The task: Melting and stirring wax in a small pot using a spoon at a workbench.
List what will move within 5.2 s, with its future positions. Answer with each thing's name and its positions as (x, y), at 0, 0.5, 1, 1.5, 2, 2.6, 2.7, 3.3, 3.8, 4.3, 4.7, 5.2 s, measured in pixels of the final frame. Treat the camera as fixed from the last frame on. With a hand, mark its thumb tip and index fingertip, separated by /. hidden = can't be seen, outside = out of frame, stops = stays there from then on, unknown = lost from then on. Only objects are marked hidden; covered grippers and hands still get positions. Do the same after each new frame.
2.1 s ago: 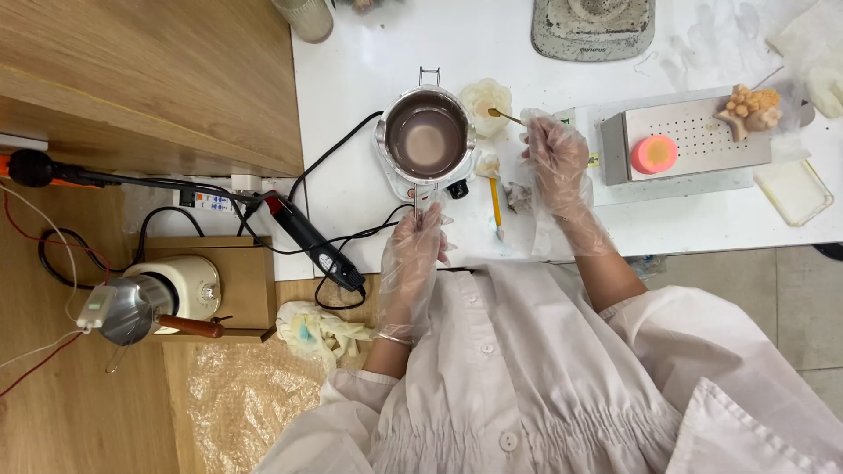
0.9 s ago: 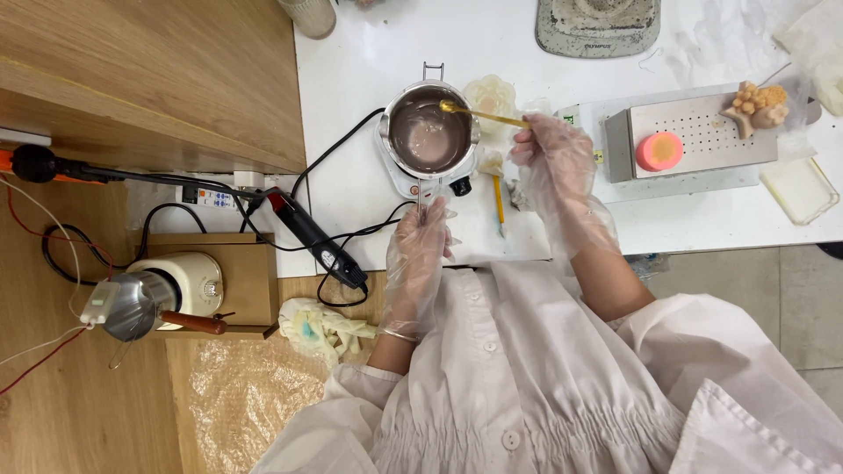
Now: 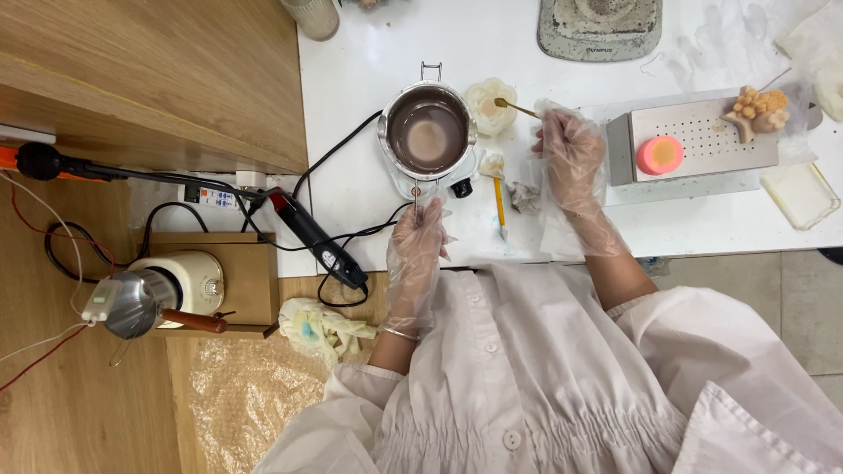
small gold long-handled spoon: (520, 109) (471, 122) (460, 125) (526, 104) (519, 109) (459, 126) (454, 127) (525, 90) (519, 107) (471, 117) (452, 132) (521, 93)
right hand: (546, 114)/(539, 118) (506, 118)/(499, 120) (512, 117)/(504, 118) (571, 98)/(561, 105) (540, 113)/(535, 112) (495, 114)/(487, 118) (496, 113)/(489, 119) (582, 82)/(578, 86) (539, 108)/(535, 109) (510, 109)/(501, 111) (493, 117)/(485, 123) (578, 86)/(576, 91)

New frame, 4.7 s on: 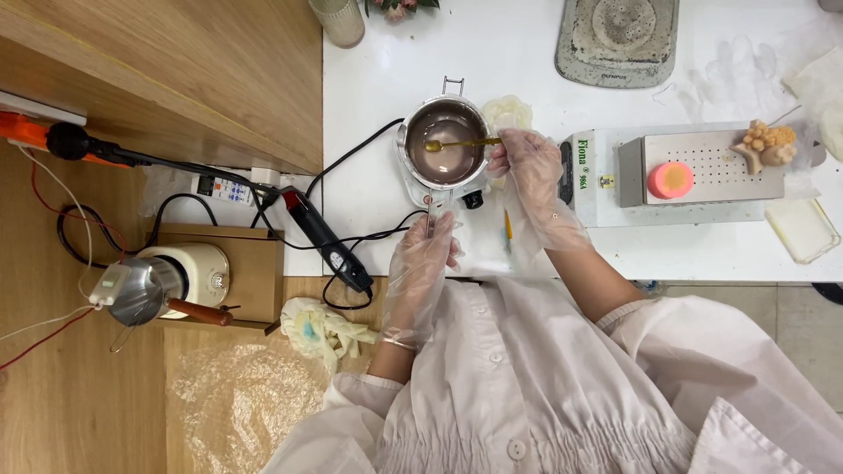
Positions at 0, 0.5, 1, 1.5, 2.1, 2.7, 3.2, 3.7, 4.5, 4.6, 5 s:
small gold long-handled spoon: (466, 144) (537, 110) (530, 126) (540, 129) (470, 138) (538, 120) (540, 125) (545, 119) (516, 119) (507, 121) (474, 142)
left hand: (452, 214)/(456, 232) (447, 217)/(455, 235) (448, 219)/(454, 235) (448, 217)/(455, 235) (458, 222)/(458, 237) (347, 216)/(361, 210) unknown
right hand: (507, 132)/(499, 137) (592, 108)/(589, 112) (560, 123)/(554, 124) (562, 129)/(555, 130) (506, 128)/(499, 133) (591, 118)/(586, 123) (575, 122)/(568, 127) (581, 115)/(573, 121) (557, 133)/(549, 130) (552, 139)/(544, 133) (511, 142)/(505, 143)

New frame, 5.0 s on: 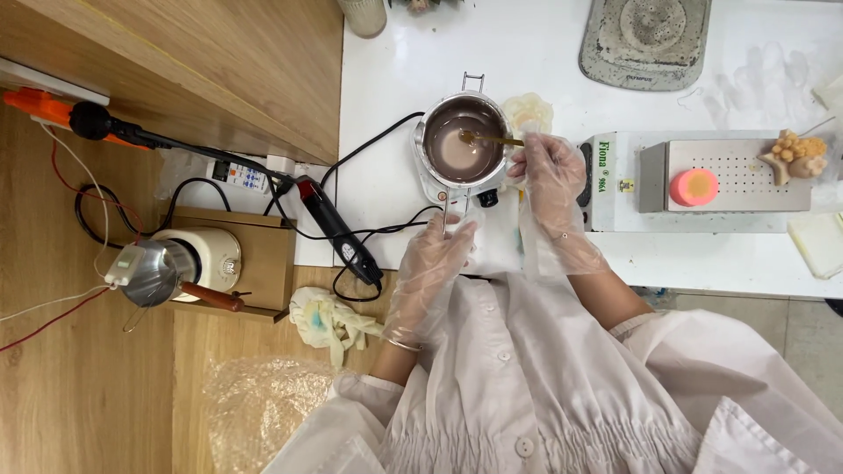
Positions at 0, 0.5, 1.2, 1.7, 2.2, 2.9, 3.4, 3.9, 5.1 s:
small gold long-handled spoon: (494, 140) (521, 128) (546, 117) (529, 123) (481, 142) (561, 107) (547, 120) (546, 118) (483, 138)
left hand: (473, 225)/(460, 223) (475, 224)/(471, 232) (473, 221)/(469, 235) (473, 217)/(469, 222) (436, 207)/(418, 186) (317, 182)/(201, 168) (356, 203)/(226, 186) (428, 232)/(363, 187) (472, 228)/(471, 230)
right hand: (532, 140)/(525, 141) (579, 134)/(569, 135) (582, 121)/(573, 123) (579, 134)/(566, 130) (528, 138)/(519, 140) (616, 111)/(612, 117) (582, 121)/(572, 124) (597, 136)/(587, 130) (522, 120)/(510, 130)

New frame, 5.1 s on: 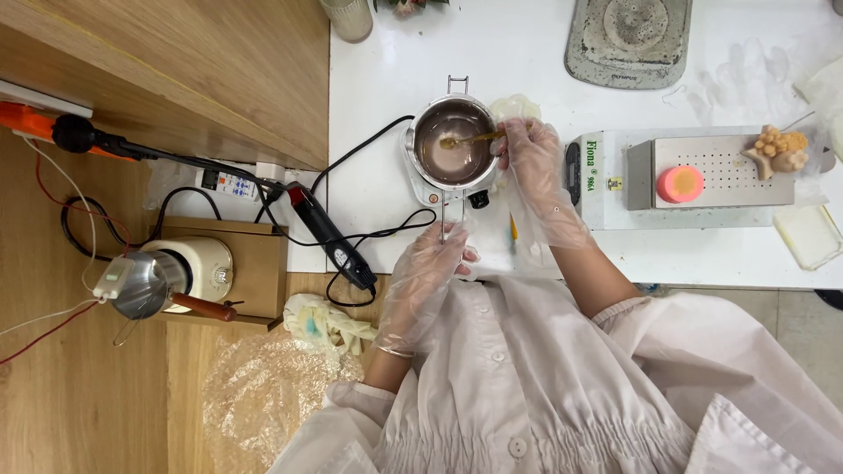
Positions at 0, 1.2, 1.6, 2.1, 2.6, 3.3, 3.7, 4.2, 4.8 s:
small gold long-handled spoon: (474, 138) (533, 111) (514, 116) (475, 146) (546, 116) (537, 111) (545, 101) (474, 152) (540, 118)
left hand: (465, 229)/(464, 231) (467, 228)/(464, 236) (466, 230)/(465, 236) (464, 233)/(465, 245) stops
right hand: (512, 119)/(500, 130) (560, 108)/(549, 112) (566, 118)/(546, 119) (520, 130)/(507, 138) (595, 111)/(585, 115) (569, 98)/(561, 104) (571, 105)/(559, 108) (508, 139)/(498, 146) (591, 114)/(581, 117)

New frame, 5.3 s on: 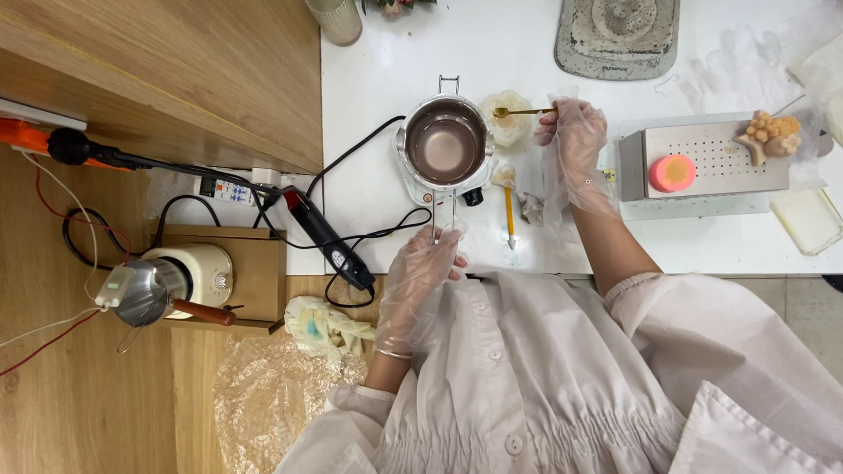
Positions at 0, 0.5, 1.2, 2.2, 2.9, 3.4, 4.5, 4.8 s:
small gold long-handled spoon: (526, 112) (535, 97) (468, 147) (531, 112) (526, 98) (463, 160) (471, 160) (517, 138)
left hand: (459, 232)/(453, 245) (458, 232)/(454, 243) (458, 231)/(454, 246) (455, 228)/(452, 243) (456, 230)/(453, 246) (460, 232)/(457, 251) (470, 229)/(466, 251) (480, 227)/(473, 250)
right hand: (565, 99)/(558, 105) (567, 89)/(558, 93) (497, 134)/(490, 142) (575, 104)/(566, 109) (566, 106)/(552, 107) (499, 147)/(490, 153) (516, 153)/(509, 156) (570, 136)/(558, 139)

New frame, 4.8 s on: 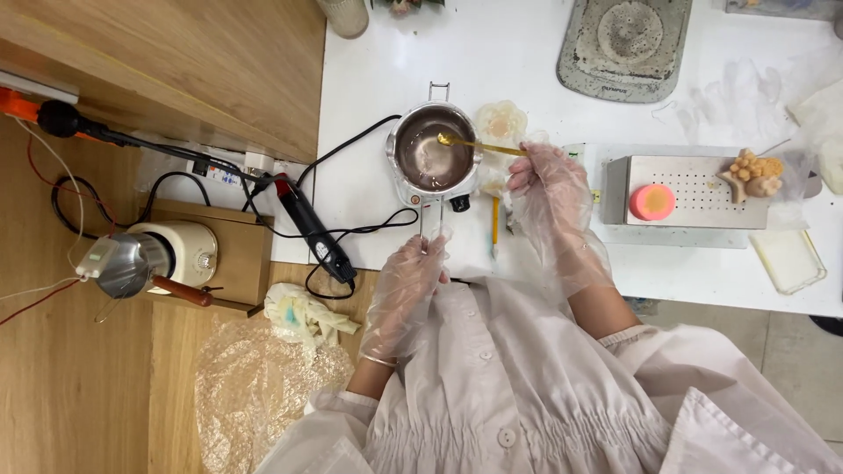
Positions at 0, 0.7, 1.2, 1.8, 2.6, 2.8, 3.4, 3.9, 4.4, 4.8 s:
small gold long-handled spoon: (483, 146) (510, 133) (516, 123) (451, 154) (509, 117) (503, 124) (486, 119) (450, 137) (439, 148) (505, 112)
left hand: (446, 237)/(441, 260) (451, 243)/(444, 271) (459, 242)/(439, 248) (456, 233)/(449, 236) (439, 233)/(435, 246) (435, 233)/(432, 237) (440, 217)/(448, 235) stops
right hand: (535, 144)/(524, 147) (542, 135)/(532, 138) (559, 140)/(545, 133) (494, 147)/(485, 149) (549, 111)/(542, 115) (538, 117)/(530, 122) (526, 124)/(516, 120) (486, 143)/(477, 137) (485, 141)/(477, 143) (556, 117)/(549, 118)

